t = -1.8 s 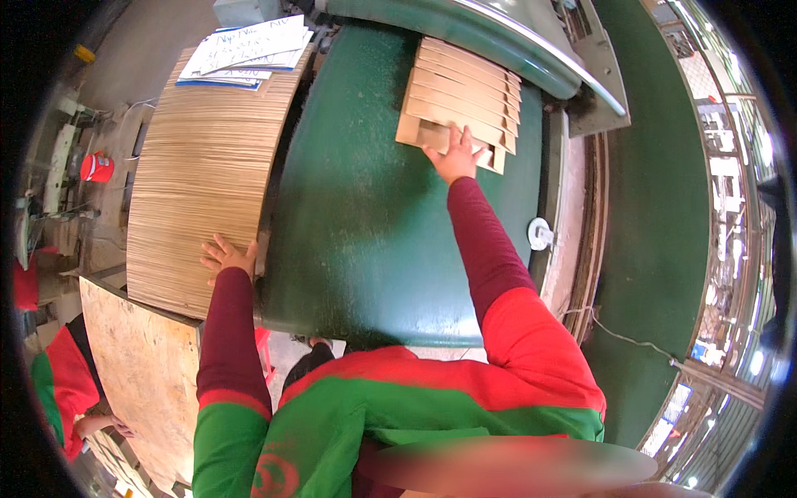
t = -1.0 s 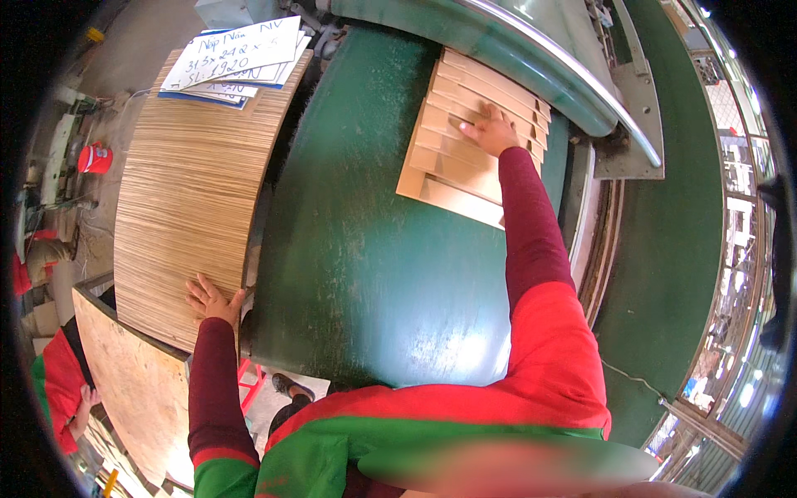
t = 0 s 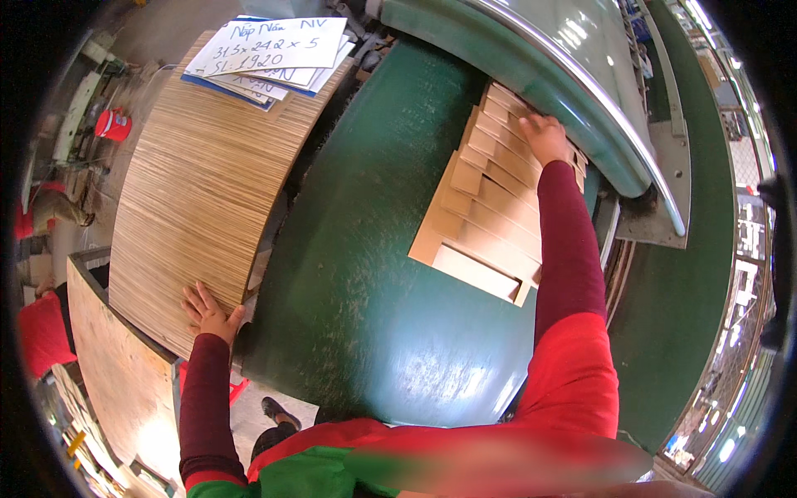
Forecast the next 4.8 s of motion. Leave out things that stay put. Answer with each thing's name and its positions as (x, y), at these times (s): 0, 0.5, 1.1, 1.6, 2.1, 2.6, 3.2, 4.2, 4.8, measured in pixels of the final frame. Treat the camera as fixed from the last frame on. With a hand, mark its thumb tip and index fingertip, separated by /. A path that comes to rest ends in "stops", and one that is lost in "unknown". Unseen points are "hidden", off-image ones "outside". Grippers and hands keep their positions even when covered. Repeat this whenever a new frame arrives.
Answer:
bunch of folded brown cardboard lids: (496, 193) (496, 193) (480, 214) (393, 330) (327, 426) (408, 400) (395, 386) (263, 455) (91, 406)
right hand: (519, 124)/(533, 119) (515, 115)/(533, 110) (503, 122)/(528, 119) (426, 221)/(470, 211) (373, 300)/(431, 279) (464, 259)/(499, 231) (427, 356)/(485, 283) (309, 402)/(330, 362) (113, 413)/(104, 414)

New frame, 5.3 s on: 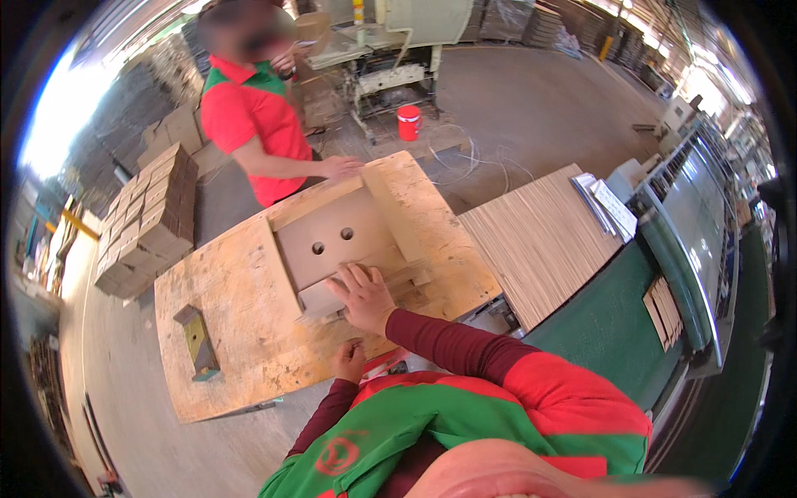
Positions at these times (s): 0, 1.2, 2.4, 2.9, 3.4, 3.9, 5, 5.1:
left hand: (358, 346)/(360, 343) (520, 313)/(514, 271) (536, 330)/(527, 283) (537, 330)/(527, 284) (539, 329)/(525, 286) (520, 324)/(518, 280) (513, 333)/(510, 285) (512, 333)/(509, 285)
right hand: (349, 306)/(332, 280) (472, 480)/(466, 485) unknown

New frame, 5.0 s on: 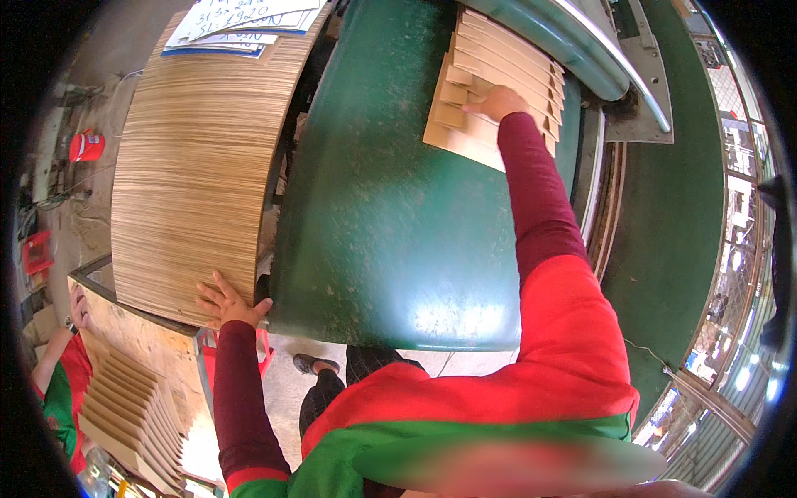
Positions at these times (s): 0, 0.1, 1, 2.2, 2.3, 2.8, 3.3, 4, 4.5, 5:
bunch of folded brown cardboard lids: (496, 93) (496, 93) (496, 93) (459, 156) (442, 180) (379, 328) (439, 314) (444, 285) (433, 338) (262, 474)
left hand: (266, 305)/(211, 271) (267, 307)/(211, 273) (268, 315)/(212, 282) (263, 308)/(214, 280) (268, 312)/(235, 288) (347, 384)/(354, 373) (433, 331)/(432, 310) (446, 227)/(452, 218) (344, 316)/(346, 289) (201, 474)/(194, 461)
right hand: (466, 108)/(494, 92) (474, 99)/(498, 84) (492, 39)/(506, 39) (466, 86)/(485, 74) (457, 102)/(480, 90) (398, 240)/(432, 223) (480, 200)/(508, 172) (466, 284)/(501, 211) (472, 297)/(489, 246) (334, 467)/(343, 430)

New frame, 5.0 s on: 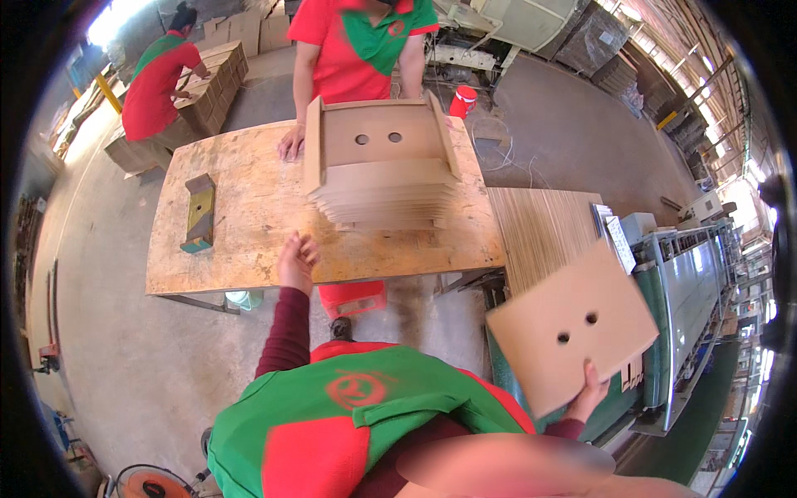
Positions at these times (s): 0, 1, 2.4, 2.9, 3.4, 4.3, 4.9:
bunch of folded brown cardboard lids: (573, 329) (412, 134) (424, 149) (395, 118) (395, 118) hidden hidden
left hand: (297, 236)/(303, 229) (346, 178)/(347, 178) (313, 252)/(311, 246) (430, 278)/(433, 266) (463, 240)/(458, 227) (508, 283)/(515, 262) (490, 269)/(499, 241)
right hand: (591, 363)/(602, 356) (412, 154)/(414, 175) (448, 158)/(445, 170) (464, 295)/(455, 296) (438, 493)/(434, 496) (455, 436)/(447, 437) (439, 440)/(432, 444)

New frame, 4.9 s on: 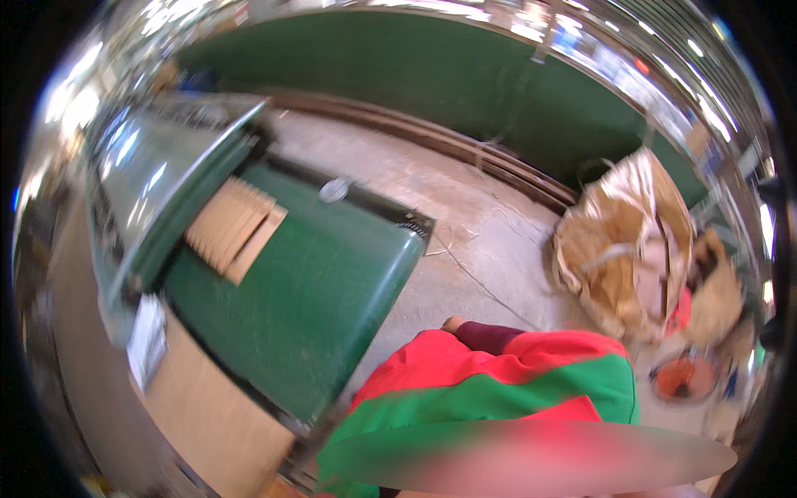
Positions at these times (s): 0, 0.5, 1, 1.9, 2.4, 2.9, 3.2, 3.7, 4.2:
left hand: (280, 447)/(255, 457) (299, 479)/outside stops

